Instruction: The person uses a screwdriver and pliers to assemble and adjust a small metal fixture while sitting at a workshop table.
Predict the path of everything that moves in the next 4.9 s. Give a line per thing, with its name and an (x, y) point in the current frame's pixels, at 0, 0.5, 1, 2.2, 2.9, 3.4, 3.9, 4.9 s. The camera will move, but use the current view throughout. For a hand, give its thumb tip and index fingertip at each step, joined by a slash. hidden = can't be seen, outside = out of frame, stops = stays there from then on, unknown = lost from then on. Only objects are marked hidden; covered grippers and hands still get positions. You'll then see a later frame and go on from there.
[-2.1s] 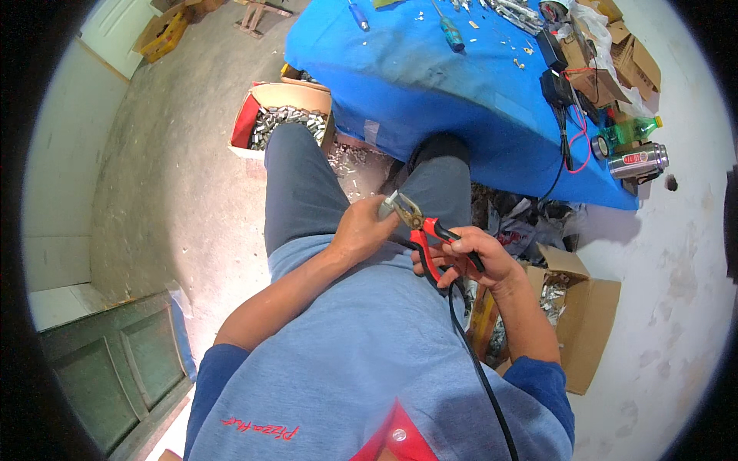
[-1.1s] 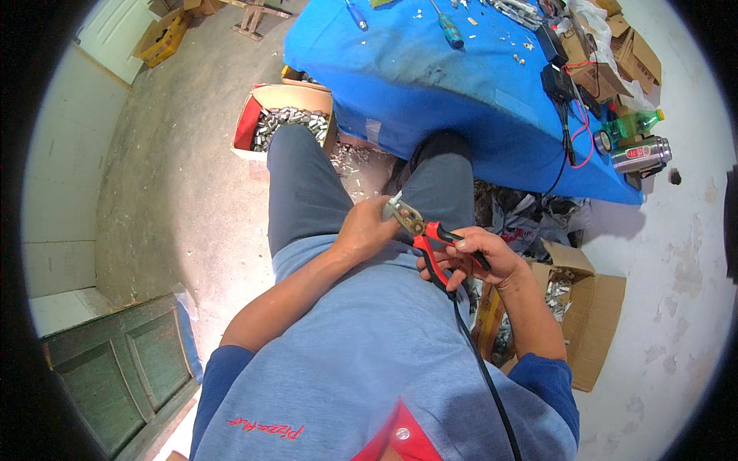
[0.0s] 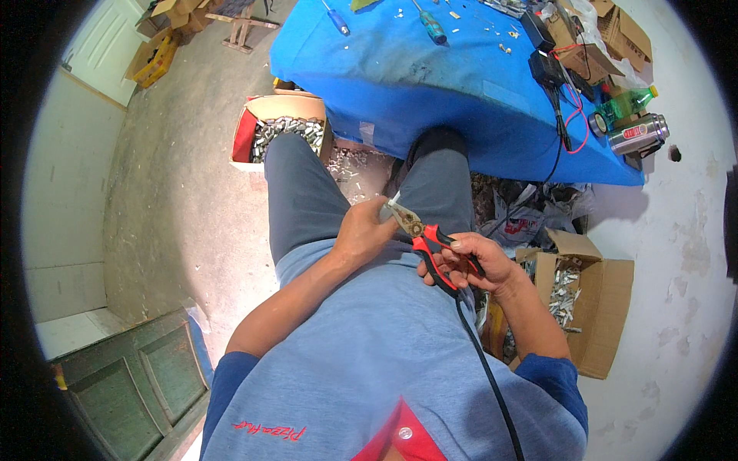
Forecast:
red and black pliers: (422, 235) (422, 234) (426, 234) (468, 187) (427, 191) (424, 221) (423, 231) (425, 234)
small white plastic piece: (394, 198) (392, 196) (396, 199) (463, 142) (404, 145) hidden hidden hidden
left hand: (392, 216)/(392, 213) (392, 214)/(391, 212) (398, 215)/(393, 214) (418, 217)/(405, 225) (397, 214)/(390, 227) (387, 214)/(388, 229) (398, 226)/(397, 231) (400, 231)/(401, 236)
right hand: (454, 240)/(426, 251) (452, 237)/(455, 262) (458, 236)/(449, 262) (480, 210)/(461, 212) (436, 220)/(431, 212) (438, 252)/(437, 234) (439, 262)/(444, 247) (446, 263)/(447, 251)

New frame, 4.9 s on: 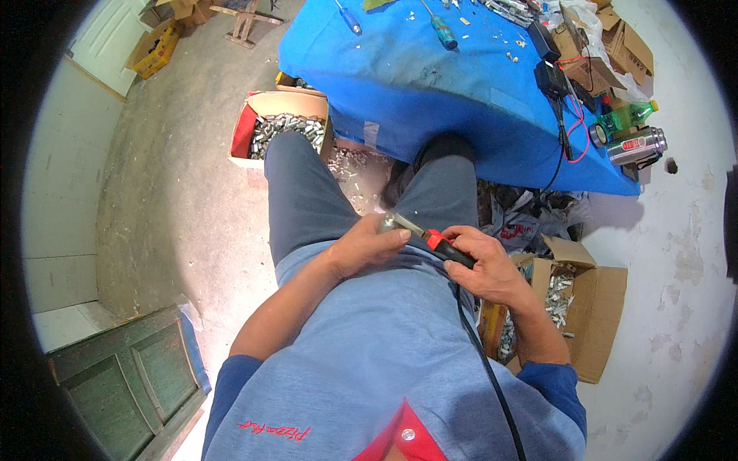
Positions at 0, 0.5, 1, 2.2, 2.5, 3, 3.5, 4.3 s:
red and black pliers: (431, 237) (435, 244) (434, 241) (413, 191) (386, 203) (428, 189) (462, 208) (425, 233)
left hand: (408, 234)/(407, 239) (411, 243)/(418, 242) (409, 242)/(416, 241) (413, 238)/(407, 245) (413, 248)/(413, 240) (413, 228)/(404, 241) (402, 218)/(391, 235) (400, 233)/(401, 234)
right hand: (451, 266)/(452, 255) (451, 271)/(453, 255) (444, 268)/(453, 260) (414, 231)/(413, 215) (397, 239)/(395, 225) (440, 219)/(431, 226) (455, 246)/(457, 245) (439, 258)/(436, 244)

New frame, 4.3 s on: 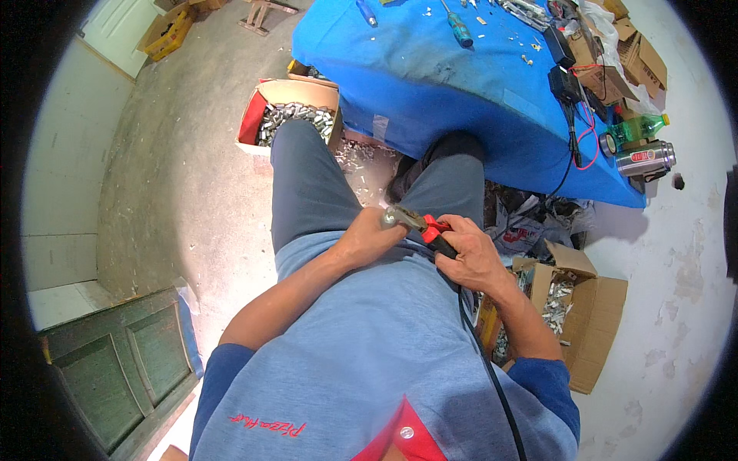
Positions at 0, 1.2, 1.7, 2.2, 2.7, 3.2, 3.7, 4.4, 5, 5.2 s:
red and black pliers: (429, 229) (436, 227) (429, 226) (435, 234) (436, 232) (434, 230) (434, 229) (430, 223) (448, 177) (434, 197)
left hand: (404, 228)/(404, 229) (409, 233)/(407, 238) (406, 229)/(404, 237) (408, 235)/(405, 241) (406, 239)/(406, 239) (405, 235)/(406, 239) (404, 236)/(405, 238) (405, 231)/(410, 231) (414, 235)/(393, 246) (411, 230)/(392, 244)
right hand: (441, 255)/(439, 241) (452, 254)/(454, 236) (438, 251)/(446, 236) (451, 259)/(446, 246) (449, 260)/(456, 244) (448, 258)/(453, 241) (447, 257)/(453, 241) (440, 250)/(448, 235) (447, 206)/(455, 202) (444, 230)/(441, 231)

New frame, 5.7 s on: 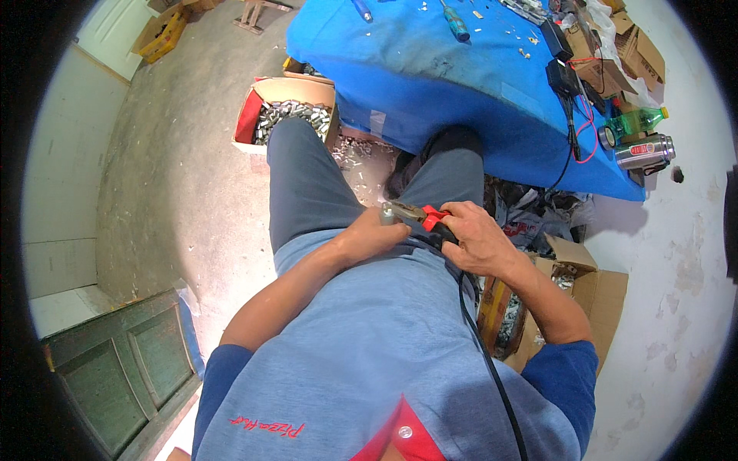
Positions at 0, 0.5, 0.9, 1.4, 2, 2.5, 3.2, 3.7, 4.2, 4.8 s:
red and black pliers: (429, 217) (437, 210) (440, 209) (441, 213) (435, 210) (444, 224) (440, 229) (434, 239) stops
small silver metal fixture: (386, 214) (394, 218) (397, 223) (399, 222) (401, 224) (396, 222) (396, 229) stops
left hand: (409, 229)/(417, 224) (413, 232)/(405, 239) (412, 237)/(406, 240) (411, 241)/(409, 241) (416, 241)/(405, 247) (415, 238)/(406, 243) (413, 246)/(422, 237) (408, 247)/(410, 244) (410, 248)/(405, 248) (416, 249)/(405, 248)
right hand: (449, 241)/(442, 221) (462, 231)/(465, 214) (474, 222)/(474, 210) (470, 228)/(473, 221) (453, 238)/(449, 231) (468, 249)/(455, 225) (460, 249)/(451, 229) (452, 262)/(453, 256) (459, 264)/(444, 251) (466, 261)/(447, 239)

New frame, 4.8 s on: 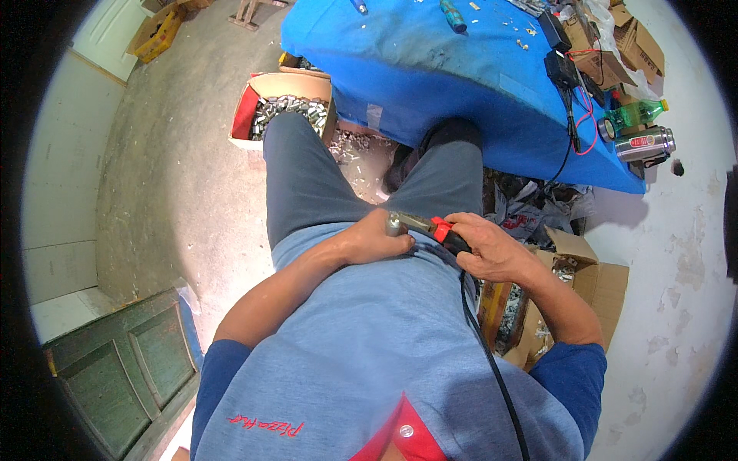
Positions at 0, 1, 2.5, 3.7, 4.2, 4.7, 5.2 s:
left hand: (414, 242)/(403, 241) (411, 244)/(409, 240) (411, 236)/(419, 230) (406, 228)/(405, 229) (408, 226)/(402, 230) (407, 230)/(409, 231) (410, 236)/(411, 232)
right hand: (465, 254)/(445, 232) (458, 252)/(457, 235) (455, 247)/(443, 224) (448, 249)/(446, 208) (458, 245)/(440, 205) (454, 248)/(437, 205) (461, 236)/(444, 192)

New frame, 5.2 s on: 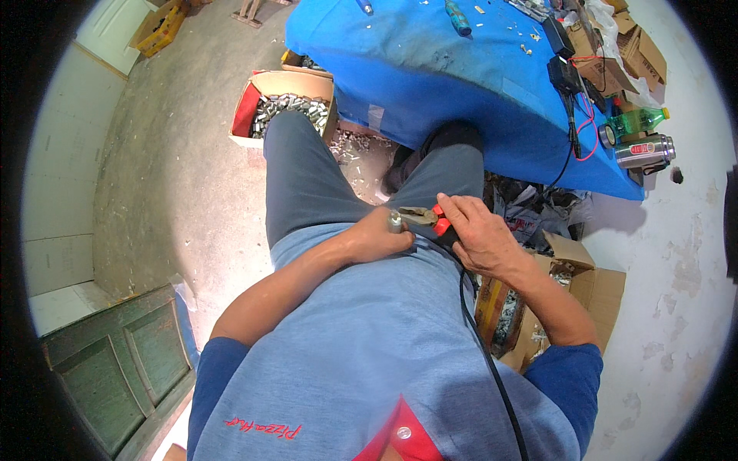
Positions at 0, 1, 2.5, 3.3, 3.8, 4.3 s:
right hand: (460, 239)/(444, 194) (458, 247)/(440, 203) (457, 243)/(441, 201) (460, 218)/(441, 187) (458, 240)/(434, 210) (457, 252)/(445, 226)

